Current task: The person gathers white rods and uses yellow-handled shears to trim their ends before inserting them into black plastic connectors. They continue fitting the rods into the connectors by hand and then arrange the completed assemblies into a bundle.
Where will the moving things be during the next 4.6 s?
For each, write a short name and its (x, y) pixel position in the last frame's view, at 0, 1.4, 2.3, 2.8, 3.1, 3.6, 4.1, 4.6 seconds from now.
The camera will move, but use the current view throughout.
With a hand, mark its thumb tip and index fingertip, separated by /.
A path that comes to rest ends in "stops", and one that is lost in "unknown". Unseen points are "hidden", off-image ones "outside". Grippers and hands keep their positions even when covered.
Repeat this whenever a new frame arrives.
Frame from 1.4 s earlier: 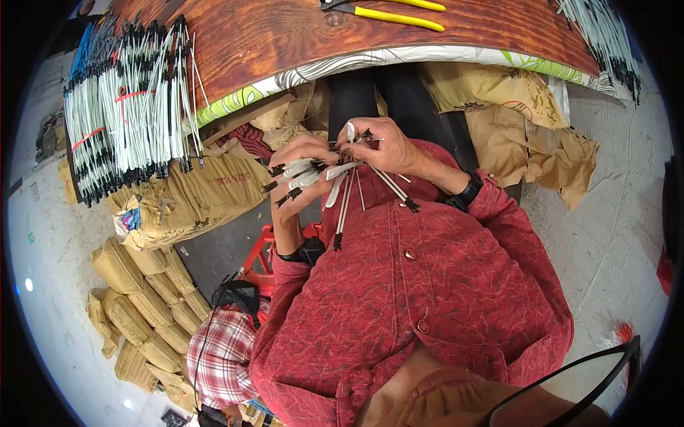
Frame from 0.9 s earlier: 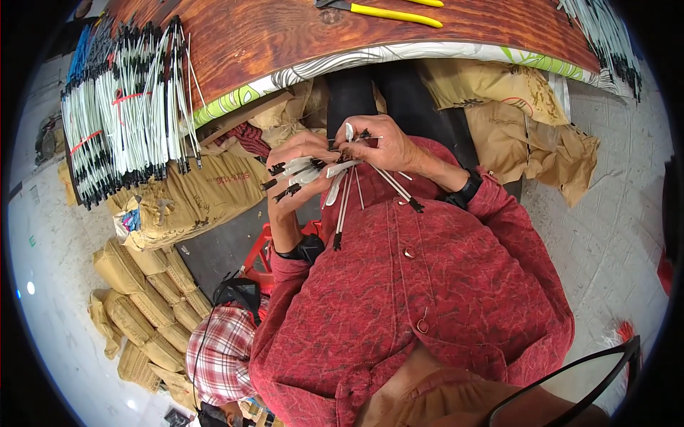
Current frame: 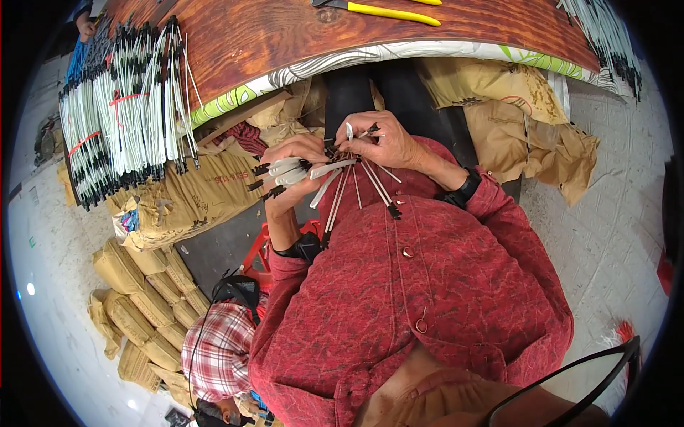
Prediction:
bunch of white rods with black connectors: (338, 162) (341, 157) (257, 302) (252, 320) (277, 360) (300, 377) (283, 367) (300, 238)
left hand: (327, 169)/(323, 159) (339, 169)/(333, 151) (255, 311)/(250, 304) (249, 329)/(241, 323) (279, 368)/(271, 363) (303, 381)/(296, 376) (286, 375)/(279, 370) (298, 244)/(291, 237)
right hand: (343, 147)/(350, 139) (344, 148)/(337, 140) (267, 292)/(262, 284) (257, 313)/(256, 303) (282, 358)/(284, 347) (301, 383)/(305, 369) (274, 361)/(288, 359) (310, 228)/(313, 217)

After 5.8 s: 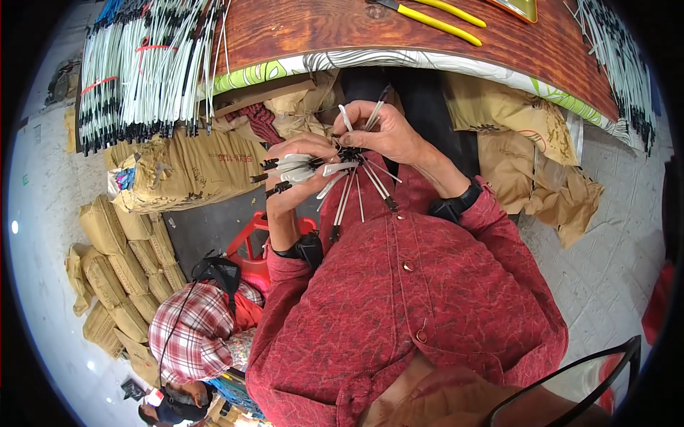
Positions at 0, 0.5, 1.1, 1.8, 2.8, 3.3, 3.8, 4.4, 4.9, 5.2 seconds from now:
bunch of white rods with black connectors: (340, 161) (340, 160) (339, 163) (336, 158) (321, 169) (350, 179) (416, 152) (520, 71) (441, 79) (336, 91)
left hand: (336, 167)/(331, 153) (336, 167)/(331, 153) (335, 170)/(331, 156) (325, 155)/(320, 147) (326, 164)/(312, 149) (367, 192)/(345, 147) (398, 201)/(415, 111) (514, 77)/(521, 32) (437, 86)/(445, 39) (336, 101)/(340, 54)

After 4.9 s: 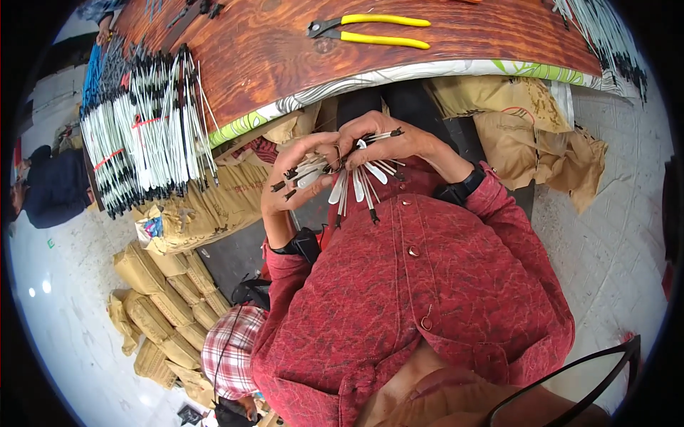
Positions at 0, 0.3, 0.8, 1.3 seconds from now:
bunch of white rods with black connectors: (341, 165) (279, 189) (298, 172) (312, 167)
left hand: (333, 180)/(335, 133) (279, 198)/(272, 165) (302, 172)/(282, 140) (312, 167)/(294, 135)
right hand: (352, 167)/(346, 159) (289, 189)/(286, 179) (308, 173)/(309, 159) (320, 168)/(322, 153)

